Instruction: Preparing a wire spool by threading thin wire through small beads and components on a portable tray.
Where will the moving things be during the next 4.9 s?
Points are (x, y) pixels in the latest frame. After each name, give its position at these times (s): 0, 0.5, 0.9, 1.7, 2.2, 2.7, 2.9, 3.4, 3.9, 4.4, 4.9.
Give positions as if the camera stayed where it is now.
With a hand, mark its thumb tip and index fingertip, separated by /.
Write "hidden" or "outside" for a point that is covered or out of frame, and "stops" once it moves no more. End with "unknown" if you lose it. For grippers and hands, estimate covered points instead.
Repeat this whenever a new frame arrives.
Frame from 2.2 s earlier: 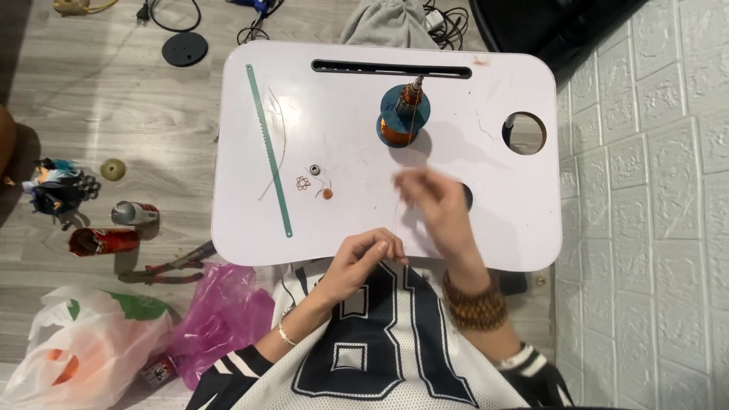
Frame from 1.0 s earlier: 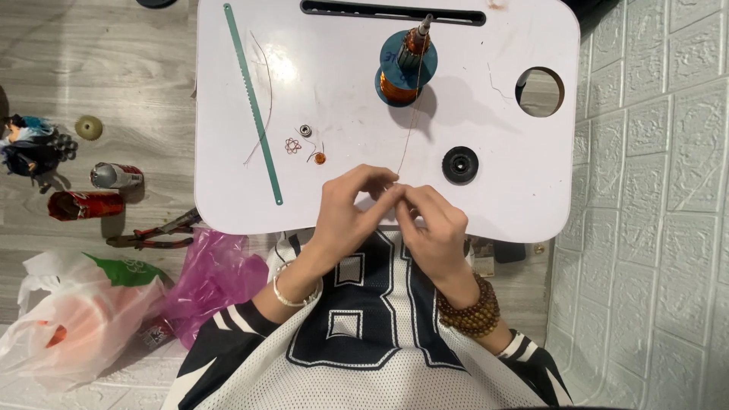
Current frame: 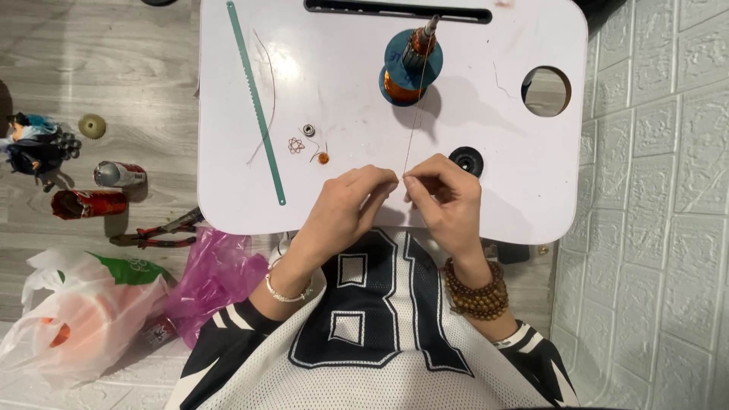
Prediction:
left hand: (388, 188)/(401, 179) (391, 188)/(398, 186) (405, 201)/(408, 198) (394, 189)/(400, 181) (400, 189)/(383, 196) (383, 178)/(389, 197) (395, 195)/(398, 213) (408, 208)/(393, 207) (386, 179)/(403, 172) (393, 180)/(386, 191) (396, 193)/(390, 203)
right hand: (406, 176)/(404, 179) (418, 185)/(413, 186) (415, 179)/(406, 175) (391, 181)/(383, 183) (404, 176)/(396, 177) (415, 168)/(407, 174) (394, 174)/(387, 176) (402, 179)/(398, 185) (397, 177)/(390, 179) (402, 174)/(394, 167) (392, 183)/(390, 191)

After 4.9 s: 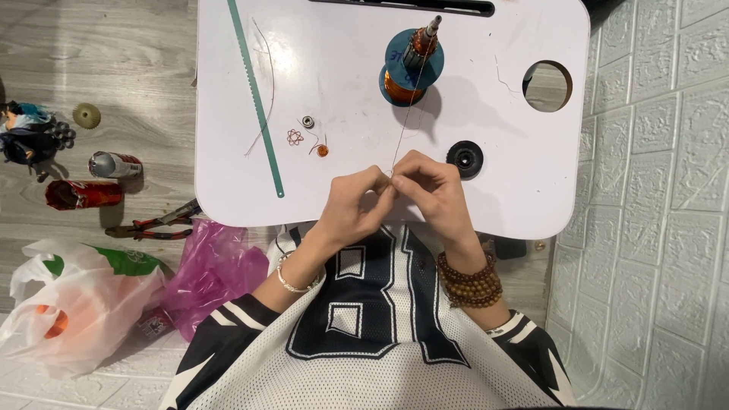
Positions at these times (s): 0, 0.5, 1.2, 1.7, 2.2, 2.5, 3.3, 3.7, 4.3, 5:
left hand: (397, 188)/(390, 198) (389, 195)/(398, 208) (403, 211)/(398, 210) (386, 188)/(407, 177) (399, 194)/(380, 199) (396, 197)/(383, 201) (390, 202)/(392, 215) (400, 213)/(383, 222) (385, 186)/(404, 170) (397, 191)/(377, 196)
right hand: (392, 178)/(390, 186) (403, 170)/(402, 180) (395, 178)/(390, 188) (393, 184)/(388, 186) (404, 175)/(388, 174) (392, 181)/(386, 184) (396, 180)/(394, 182) (392, 197)/(390, 198) (397, 184)/(397, 185) (396, 182)/(390, 189)

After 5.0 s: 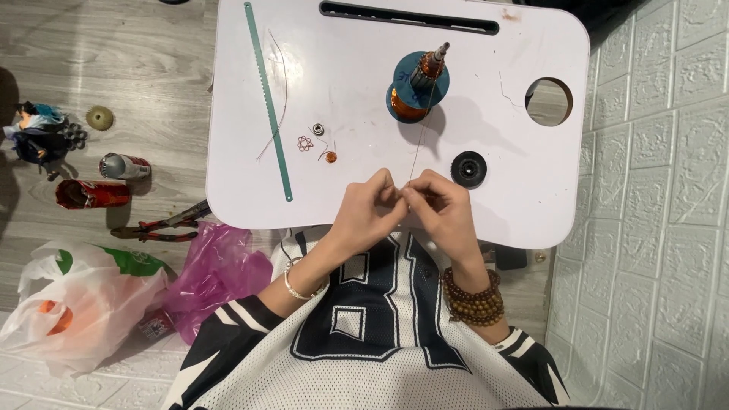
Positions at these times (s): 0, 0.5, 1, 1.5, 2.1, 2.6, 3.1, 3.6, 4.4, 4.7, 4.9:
left hand: (406, 199)/(386, 203) (394, 206)/(387, 226) (413, 221)/(390, 230) (381, 187)/(396, 168) (403, 195)/(403, 189) (396, 193)/(398, 187) (398, 203)/(405, 207) (406, 219)/(411, 214) (391, 201)/(406, 199) (399, 200)/(393, 206) (402, 203)/(393, 209)
right hand: (405, 190)/(399, 197) (415, 191)/(406, 191) (400, 201)/(393, 207) (414, 185)/(410, 193) (404, 188)/(392, 188) (398, 183)/(395, 186) (402, 185)/(396, 187) (403, 195)/(394, 195) (390, 204)/(382, 206) (403, 197)/(393, 194) (403, 199)/(395, 199)

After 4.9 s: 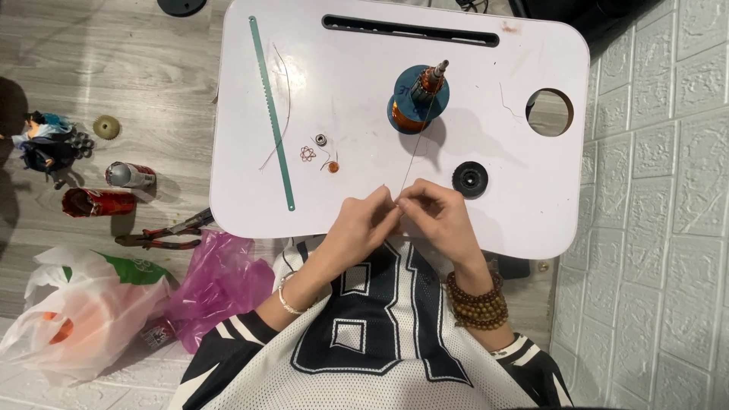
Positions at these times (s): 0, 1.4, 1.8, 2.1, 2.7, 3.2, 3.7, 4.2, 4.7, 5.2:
left hand: (402, 207)/(393, 213) (381, 203)/(386, 182) (389, 207)/(410, 204) (396, 207)/(399, 210) (390, 207)/(395, 213) (398, 215)/(408, 222) (404, 218)/(411, 221) (403, 219)/(404, 222) (402, 205)/(408, 199) (408, 226)/(413, 236)
right hand: (404, 203)/(395, 203) (405, 217)/(399, 222) (394, 201)/(389, 207) (404, 195)/(396, 198) (396, 209)/(397, 209) (398, 201)/(397, 199) (405, 211)/(399, 192) (400, 205)/(394, 207) (410, 207)/(402, 213) (405, 200)/(400, 203)

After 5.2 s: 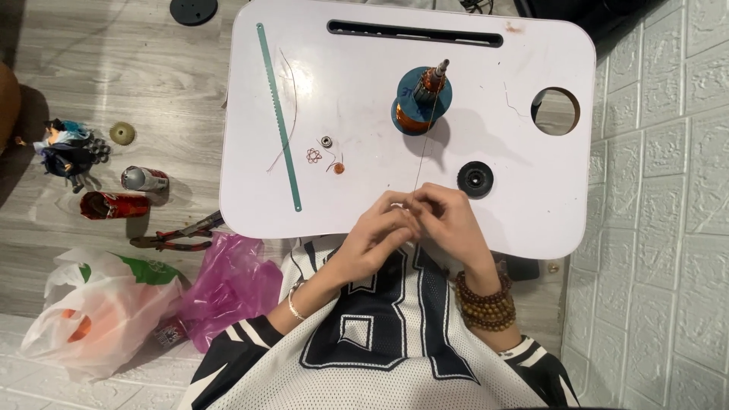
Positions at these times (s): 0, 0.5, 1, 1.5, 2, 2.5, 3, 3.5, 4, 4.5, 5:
thin copper wire: (421, 162) (414, 164) (409, 159) (413, 164) (416, 163) (417, 161) (401, 164) (381, 155) (400, 160) (416, 165) (413, 172)
left hand: (410, 232)/(416, 242) (411, 234)/(404, 237) (386, 203)/(402, 192) (400, 216)/(401, 215) (403, 219)/(397, 218) (379, 203)/(389, 220) (386, 191)/(384, 189) (383, 189)/(385, 197) (400, 199)/(402, 203) (399, 220)/(407, 221) (403, 236)/(410, 235)
right hand: (408, 207)/(403, 209) (410, 210)/(400, 218) (405, 210)/(399, 217) (402, 208)/(390, 209) (402, 210)/(395, 216) (417, 205)/(411, 212) (414, 209)/(407, 215) (436, 214)/(433, 220) (403, 208)/(397, 203) (408, 203)/(404, 205) (416, 209)/(405, 201)

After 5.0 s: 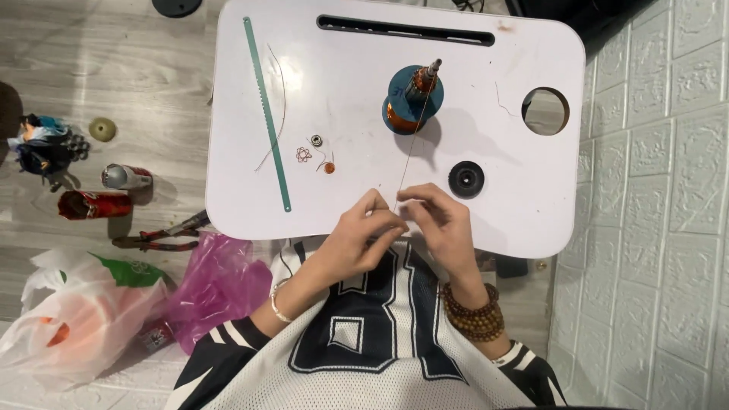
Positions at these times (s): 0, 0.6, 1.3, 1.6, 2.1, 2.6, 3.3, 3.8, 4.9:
thin copper wire: (406, 166) (410, 176) (409, 174) (408, 170) (409, 173) (409, 172) (407, 157) (412, 154) (413, 150)
left hand: (397, 230)/(403, 229) (384, 212)/(393, 201) (402, 226)/(391, 232) (389, 215)/(390, 232) (406, 230)/(393, 241) (408, 242)/(394, 244) (397, 201)/(408, 205) (399, 207)/(400, 207) (402, 213)/(411, 211)
right hand: (409, 203)/(398, 195) (409, 219)/(409, 225) (402, 217)/(396, 224) (409, 213)/(406, 220) (406, 216)/(401, 220) (406, 211)/(401, 221) (399, 200)/(392, 204) (401, 197)/(397, 199) (400, 198)/(397, 199)

